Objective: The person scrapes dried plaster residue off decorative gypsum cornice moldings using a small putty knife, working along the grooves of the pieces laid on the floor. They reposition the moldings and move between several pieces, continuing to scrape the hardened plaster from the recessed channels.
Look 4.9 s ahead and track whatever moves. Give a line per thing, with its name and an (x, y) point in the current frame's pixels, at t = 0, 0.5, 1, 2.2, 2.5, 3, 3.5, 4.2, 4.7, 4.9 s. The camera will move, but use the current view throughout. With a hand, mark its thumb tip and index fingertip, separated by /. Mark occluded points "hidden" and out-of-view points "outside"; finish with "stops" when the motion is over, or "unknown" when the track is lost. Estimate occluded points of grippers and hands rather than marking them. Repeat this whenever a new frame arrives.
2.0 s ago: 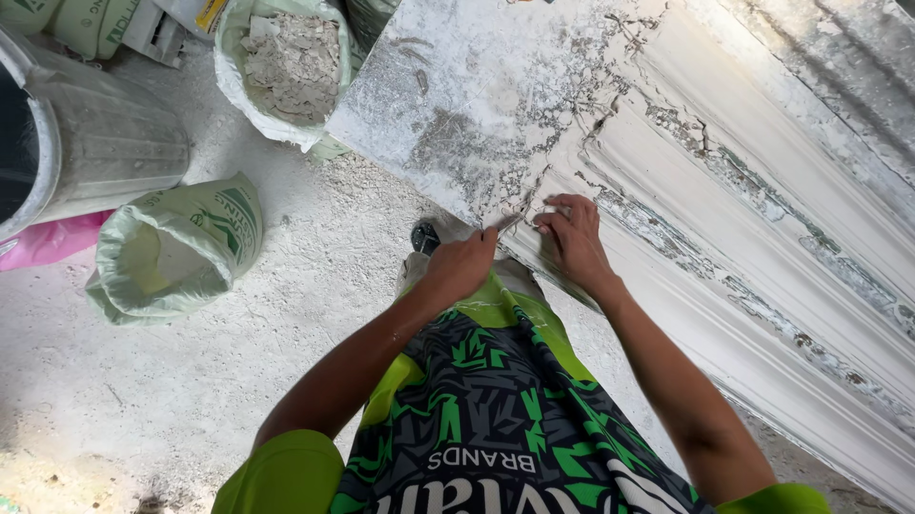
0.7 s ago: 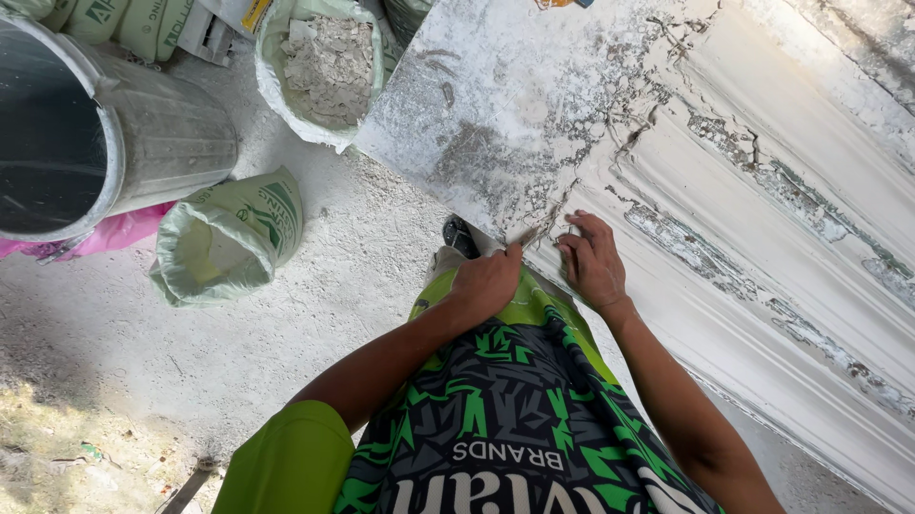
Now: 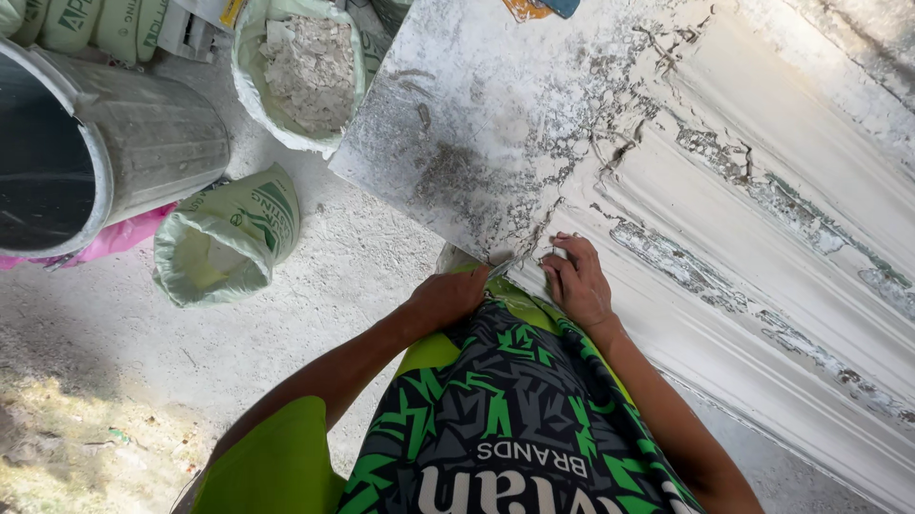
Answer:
small putty knife with purple patterned handle: (493, 271) (491, 294) (502, 277) (541, 251) (517, 262) (487, 274) (456, 288) (491, 268) (491, 256) (488, 252)
left hand: (477, 290)/(476, 277) (522, 271)/(523, 261) (486, 302)/(485, 288) (540, 274)/(533, 266) (534, 266)/(527, 258) (548, 283)/(538, 255) (438, 326)/(452, 293) (478, 302)/(484, 285) (492, 287)/(496, 268) (495, 273)/(500, 256)
right hand: (544, 263)/(548, 261) (542, 274)/(546, 271) (541, 286)/(545, 282) (549, 283)/(553, 276) (548, 285)/(554, 281) (548, 289)/(554, 272) (544, 286)/(547, 282) stops

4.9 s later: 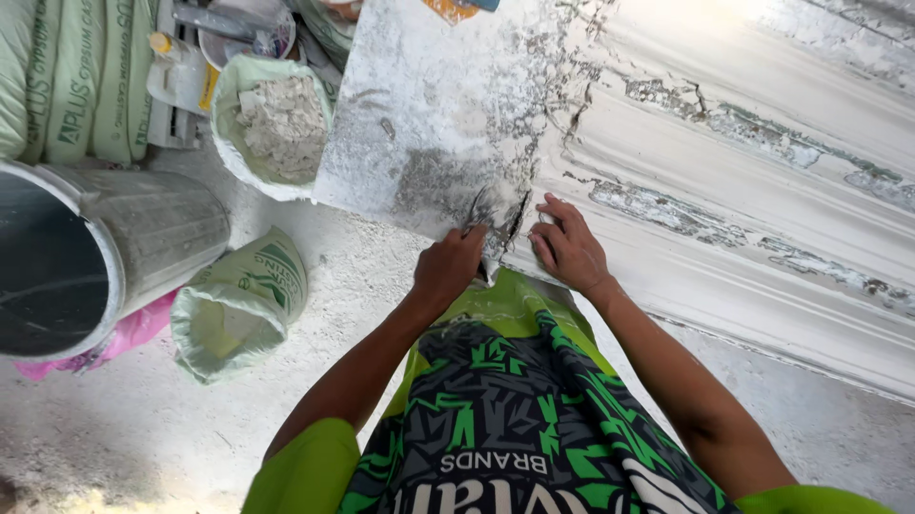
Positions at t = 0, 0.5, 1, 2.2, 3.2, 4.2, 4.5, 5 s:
small putty knife with purple patterned handle: (478, 218) (498, 186) (367, 154) (452, 199) (646, 244) (658, 238) (619, 224) (616, 229)
left hand: (488, 237)/(490, 221) (494, 207)/(494, 199) (384, 180)/(352, 154) (458, 215)/(472, 205) (589, 250)/(591, 219) (610, 239)/(610, 220) (571, 220)/(571, 203) (576, 226)/(574, 208)
right hand: (536, 237)/(538, 233) (536, 237)/(539, 230) (535, 236)/(538, 230) (576, 263)/(585, 239) (666, 267)/(653, 237) (663, 251)/(651, 226) (622, 236)/(611, 211) (618, 240)/(608, 213)

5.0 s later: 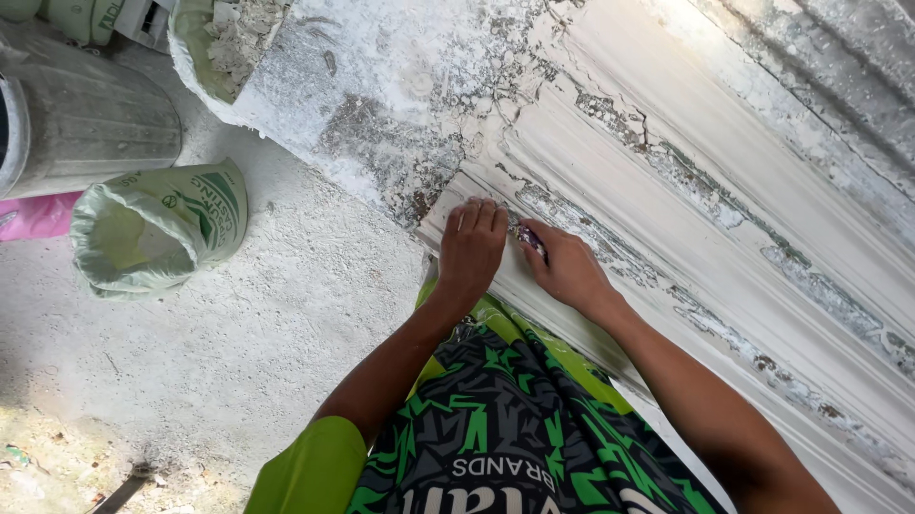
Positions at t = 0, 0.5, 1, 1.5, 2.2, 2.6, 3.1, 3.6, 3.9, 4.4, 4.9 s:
small putty knife with purple patterned handle: (525, 236) (548, 241) (539, 210) (493, 178) outside (380, 55) (484, 153) (494, 147) (492, 145) (494, 142) (495, 129)
left hand: (493, 225)/(495, 207) (522, 249)/(527, 212) (511, 202)/(511, 194) (465, 173)/(466, 161) (273, 27)/outside (382, 79)/(375, 61) (458, 191)/(469, 162) (471, 182)/(472, 159) (461, 179)/(464, 167) (468, 178)/(470, 165) (470, 165)/(475, 146)
right hand: (523, 246)/(523, 218) (552, 260)/(554, 232) (546, 224)/(543, 203) (501, 194)/(500, 172) (457, 178)/(459, 143) (532, 162)/(539, 146) (496, 102)/(505, 106) (505, 109)/(504, 116) (523, 131)/(518, 139) (529, 134)/(528, 141) (529, 130)/(529, 136)

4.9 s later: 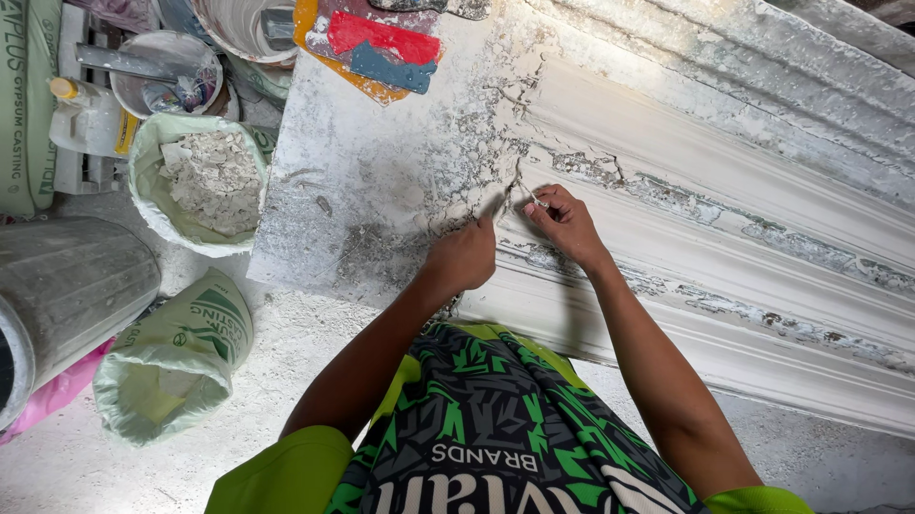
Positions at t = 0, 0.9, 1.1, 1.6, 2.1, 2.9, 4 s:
left hand: (482, 251)/(477, 228) (502, 226)/(497, 229) (492, 233)/(485, 231) (512, 223)/(504, 219) (487, 230)/(484, 222) (482, 220)/(479, 214) (472, 240)/(463, 224)
right hand: (525, 207)/(524, 209) (526, 182)/(529, 188) (525, 186)/(533, 171) (526, 191)/(530, 181) (530, 191)/(534, 189) (530, 200)/(542, 205) (530, 206)/(542, 209)

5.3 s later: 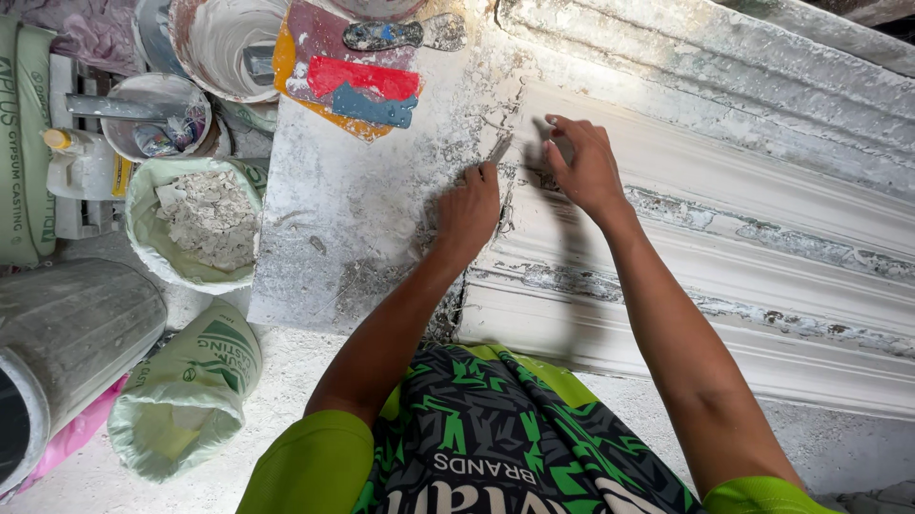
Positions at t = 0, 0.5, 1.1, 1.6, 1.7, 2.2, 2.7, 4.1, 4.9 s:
small putty knife with purple patterned handle: (496, 153) (495, 166) (505, 152) (516, 128) (507, 123) (513, 133) (507, 120) hidden (462, 153)
left hand: (490, 184)/(484, 178) (492, 187)/(484, 176) (498, 178)/(492, 175) (522, 137)/(514, 146) (503, 140)/(500, 139) (513, 150)/(506, 150) (499, 143)/(494, 139) (544, 105)/(525, 103) (453, 179)/(465, 155)
right hand: (546, 146)/(549, 117) (473, 127)/(489, 112) (546, 97)/(554, 111) (550, 113)/(547, 99) (546, 112)/(544, 101) (538, 110)/(546, 107) (547, 119)/(547, 94) (530, 127)/(548, 81) (551, 128)/(551, 93)

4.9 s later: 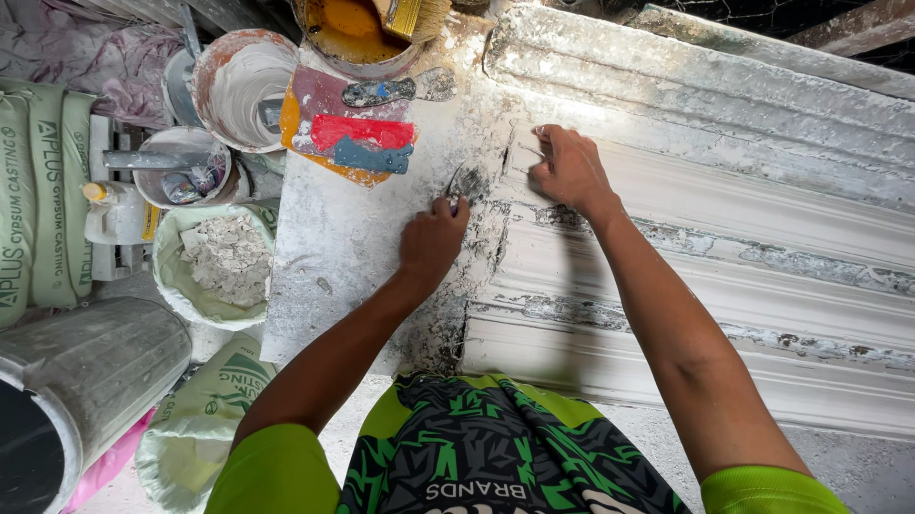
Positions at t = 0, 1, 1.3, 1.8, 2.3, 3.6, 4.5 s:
small putty knife with purple patterned handle: (459, 193) (470, 150) (474, 140) (463, 181) (307, 241) (265, 316) (527, 335)
left hand: (451, 217)/(463, 194) (472, 167)/(480, 147) (471, 156)/(478, 137) (461, 197)/(467, 182) (326, 276)/(294, 263) (294, 332)/(267, 331) (505, 370)/(509, 335)
right hand: (543, 165)/(541, 133) (541, 166)/(542, 135) (534, 159)/(535, 127) (550, 187)/(565, 153) (524, 258)/(524, 238) (491, 306)/(486, 295) (598, 400)/(590, 415)

